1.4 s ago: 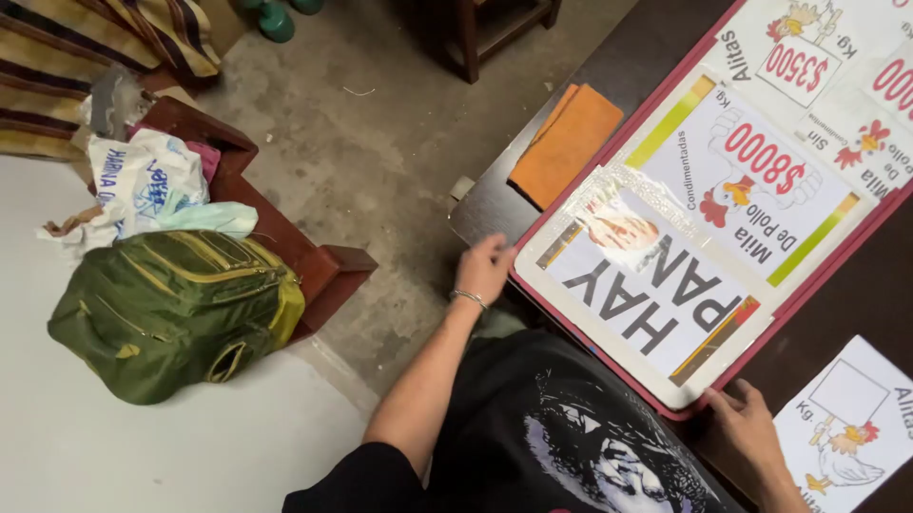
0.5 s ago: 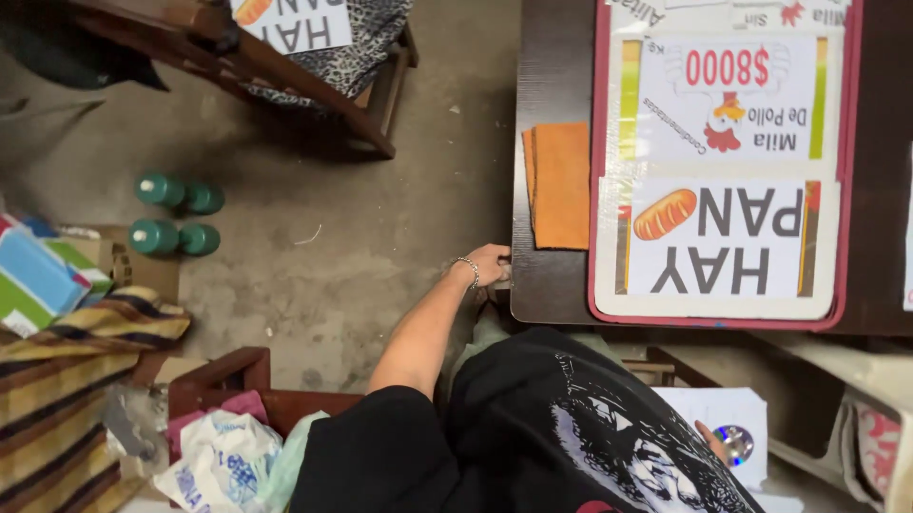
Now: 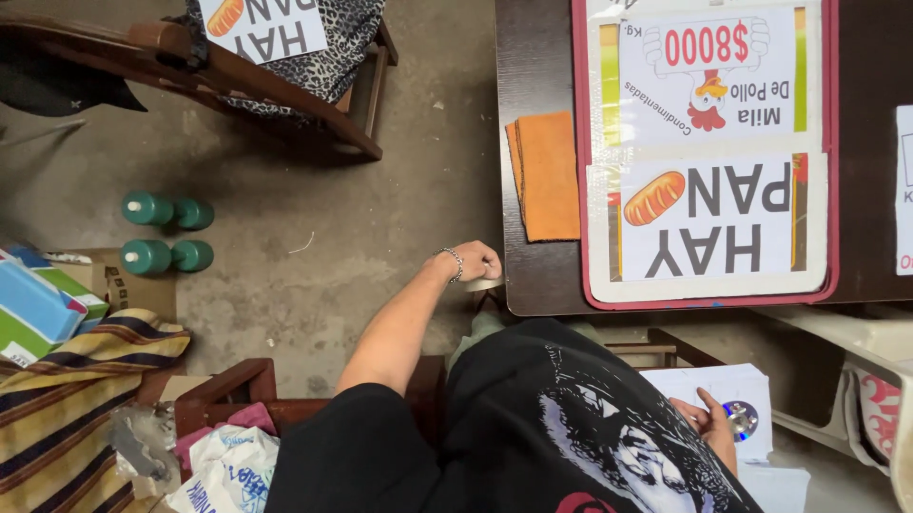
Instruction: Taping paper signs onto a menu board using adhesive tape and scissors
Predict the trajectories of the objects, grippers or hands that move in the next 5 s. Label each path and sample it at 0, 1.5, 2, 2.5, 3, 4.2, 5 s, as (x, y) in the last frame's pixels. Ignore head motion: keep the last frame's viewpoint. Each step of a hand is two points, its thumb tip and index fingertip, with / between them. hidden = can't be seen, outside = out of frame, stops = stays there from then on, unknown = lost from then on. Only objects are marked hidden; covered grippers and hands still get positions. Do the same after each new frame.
roll of clear packing tape: (484, 282) (504, 300) (570, 315) (725, 325) outside outside outside
left hand: (475, 268)/(489, 279) (515, 281)/(506, 294) (560, 294)/(577, 251) (658, 312)/(667, 281) (864, 303)/(826, 307) outside outside
right hand: (668, 424)/(702, 391) (525, 280)/(531, 256) (583, 286)/(589, 295) (750, 315)/(751, 318) outside outside outside

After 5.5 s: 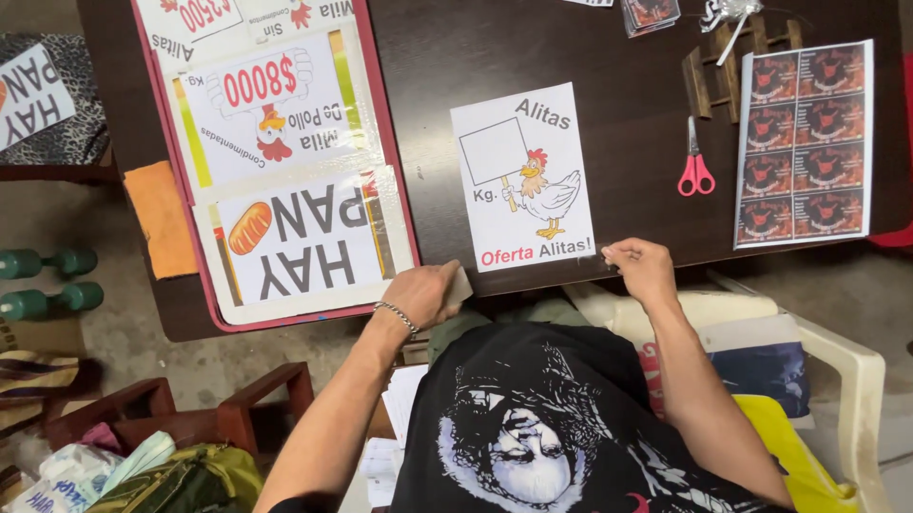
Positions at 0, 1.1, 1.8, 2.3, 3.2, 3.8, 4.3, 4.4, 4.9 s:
roll of clear packing tape: (456, 286) (439, 361) (461, 421) (506, 474) (481, 473) (506, 441) (503, 445) (504, 444) (510, 445)
left hand: (454, 311)/(454, 267) (453, 360)/(426, 332) (472, 392)/(472, 379) (512, 451)/(514, 434) (486, 447)/(490, 435) (509, 417)/(512, 406) stops
right hand: (607, 254)/(607, 249) (521, 218)/(519, 214) (441, 252)/(448, 248) (463, 293)/(468, 289) (477, 300)/(478, 296) (480, 287)/(484, 280) (476, 284)/(484, 276) (475, 284)/(484, 276) (478, 288)/(489, 268)

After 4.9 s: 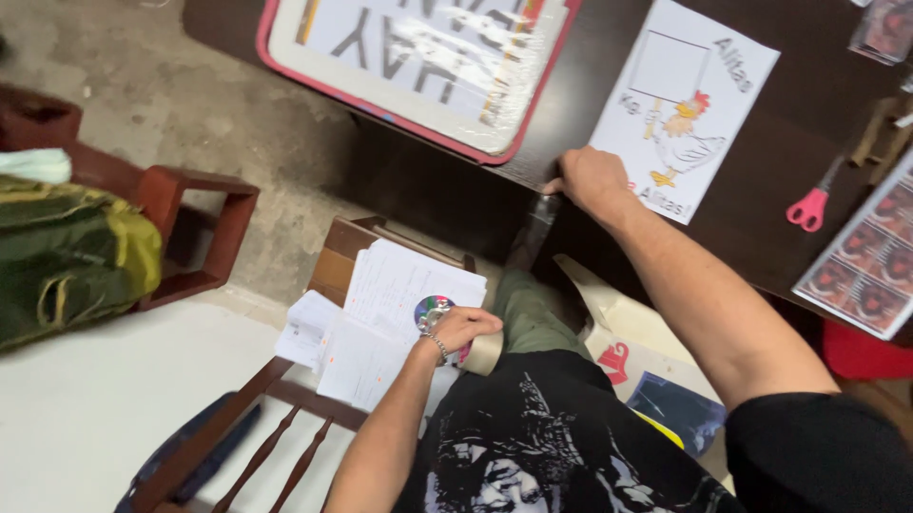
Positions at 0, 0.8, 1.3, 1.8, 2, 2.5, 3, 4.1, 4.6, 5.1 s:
roll of clear packing tape: (481, 352) (489, 354) (486, 357) (482, 356) (482, 355) (484, 357) (481, 356) (478, 344) (493, 333) (561, 302)
pink-handled scissors: (815, 201) (808, 194) (777, 208) (581, 347) (549, 345) (533, 334) (531, 334) (737, 234) (739, 218) (743, 216)
left hand: (502, 327)/(502, 321) (507, 335)/(510, 328) (505, 337)/(508, 331) (504, 338)/(505, 325) (504, 339)/(505, 327) (508, 341)/(508, 328) (506, 340)/(505, 328) (487, 320)/(491, 315) (498, 309)/(504, 304) (576, 280)/(577, 276)
right hand: (551, 188)/(570, 177) (790, 212)/(815, 204) (776, 215)/(785, 225) (586, 371)/(573, 352) (556, 367)/(541, 352) (542, 351)/(525, 338) (542, 352)/(524, 336) (716, 250)/(749, 245) (744, 234)/(753, 227) (563, 318)/(562, 321)

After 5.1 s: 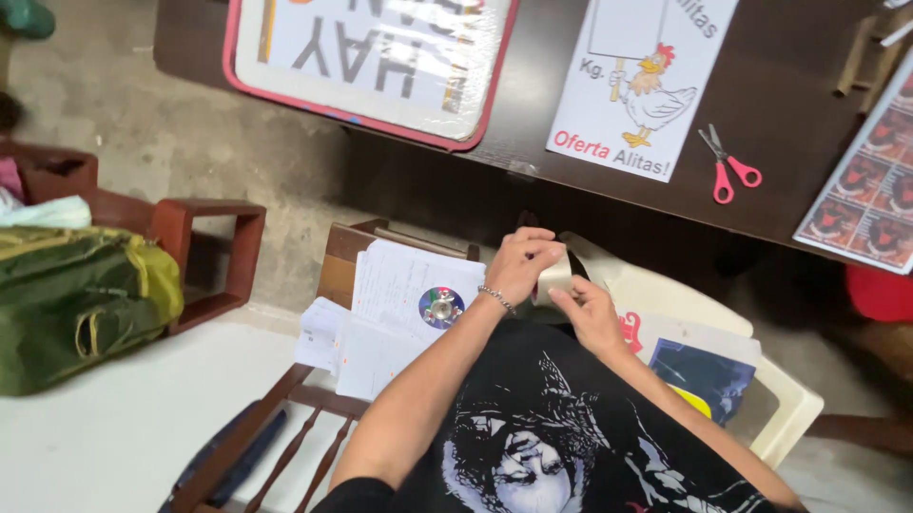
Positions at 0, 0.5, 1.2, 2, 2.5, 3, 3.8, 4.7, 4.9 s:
roll of clear packing tape: (551, 276) (571, 245) (573, 230) (574, 234) (571, 255) (560, 278) (556, 289) (559, 260) (566, 244)
left hand: (560, 252)/(561, 249) (587, 214)/(584, 205) (595, 195)/(585, 196) (598, 198)/(589, 200) (588, 216)/(584, 213) (573, 242)/(572, 239) (573, 261)/(571, 262) (588, 291)/(553, 210) (570, 280)/(550, 211)
right hand: (555, 292)/(556, 296) (574, 243)/(567, 245) (573, 235)/(568, 241) (572, 242)/(565, 248) (577, 267)/(571, 272) (556, 288)/(562, 288) (561, 291)/(578, 271) (574, 250)/(572, 253) (595, 236)/(596, 235)

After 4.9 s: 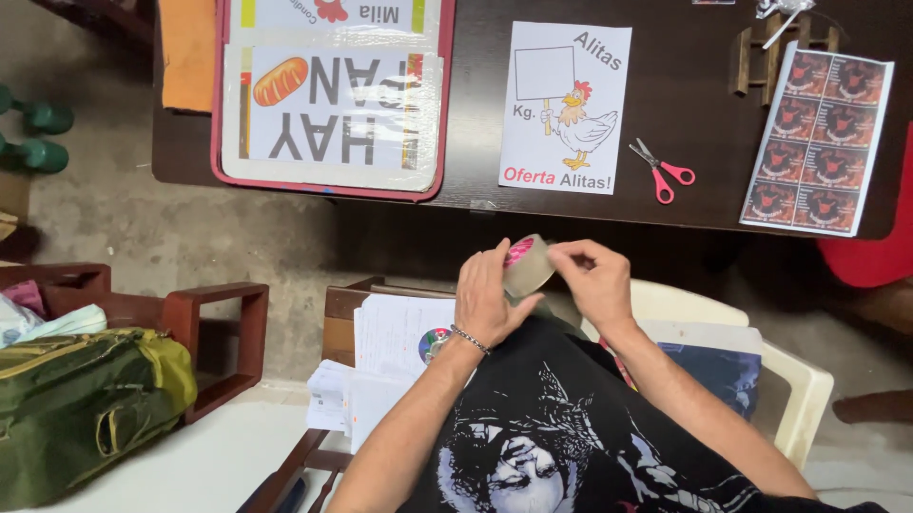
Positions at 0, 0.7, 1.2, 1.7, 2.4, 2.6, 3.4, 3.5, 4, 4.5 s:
roll of clear packing tape: (526, 265) (487, 197) (480, 271) (472, 352) (506, 371) (505, 370) (510, 373) (510, 373) (514, 371) (518, 374)
left hand: (539, 297)/(505, 238) (476, 201)/(481, 193) (474, 217)/(476, 199) (488, 340)/(484, 318) (521, 352)/(517, 342) (520, 354)/(516, 345) (524, 352)/(519, 343) (525, 353)/(520, 344) (529, 350)/(524, 341) (532, 352)/(526, 343)
right hand: (550, 253)/(552, 252) (628, 197)/(626, 200) (626, 200)/(624, 202) (580, 219)/(585, 212) (533, 211)/(542, 213) (534, 211)/(543, 214) (539, 213)/(547, 216) (537, 214)/(547, 216) (541, 213)/(552, 212) (542, 212)/(577, 208)

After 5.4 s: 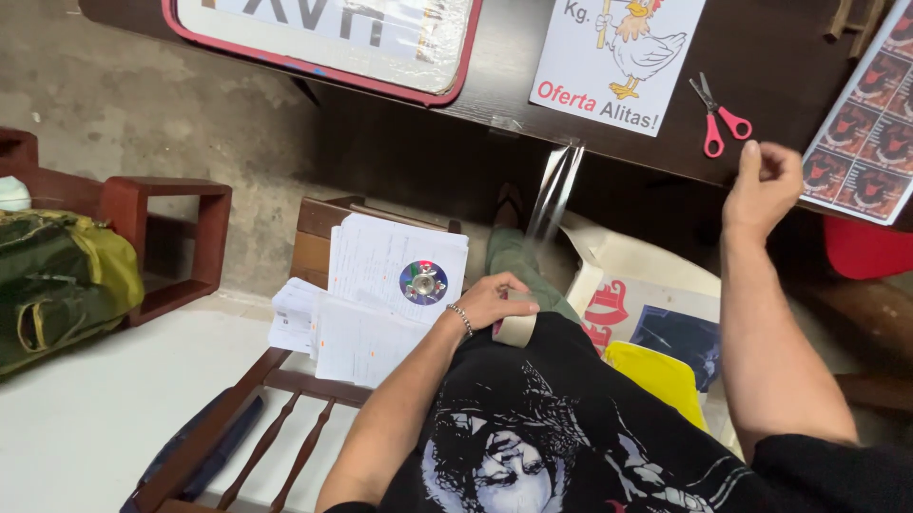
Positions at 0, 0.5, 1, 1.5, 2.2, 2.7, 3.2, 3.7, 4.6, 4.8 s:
roll of clear packing tape: (514, 326) (512, 325) (516, 329) (511, 328) (510, 327) (508, 325) (500, 338) (485, 335) (520, 287) (530, 285)
pink-handled scissors: (718, 117) (716, 116) (715, 120) (599, 305) (573, 303) (563, 299) (558, 308) (618, 196) (726, 133) (726, 133)
left hand: (536, 308)/(526, 298) (532, 309)/(530, 297) (533, 306)/(533, 301) (528, 305)/(526, 292) (528, 302)/(528, 291) (527, 302)/(524, 290) (519, 314)/(517, 303) (497, 300)/(503, 301) (516, 253)/(531, 247) (531, 248)/(544, 243)
right hand: (755, 145)/(758, 150) (719, 143)/(735, 123) (722, 144)/(721, 124) (602, 325)/(585, 307) (579, 320)/(555, 302) (573, 319)/(550, 301) (565, 325)/(544, 312) (606, 225)/(607, 210) (539, 268)/(537, 228) (539, 249)/(538, 232)

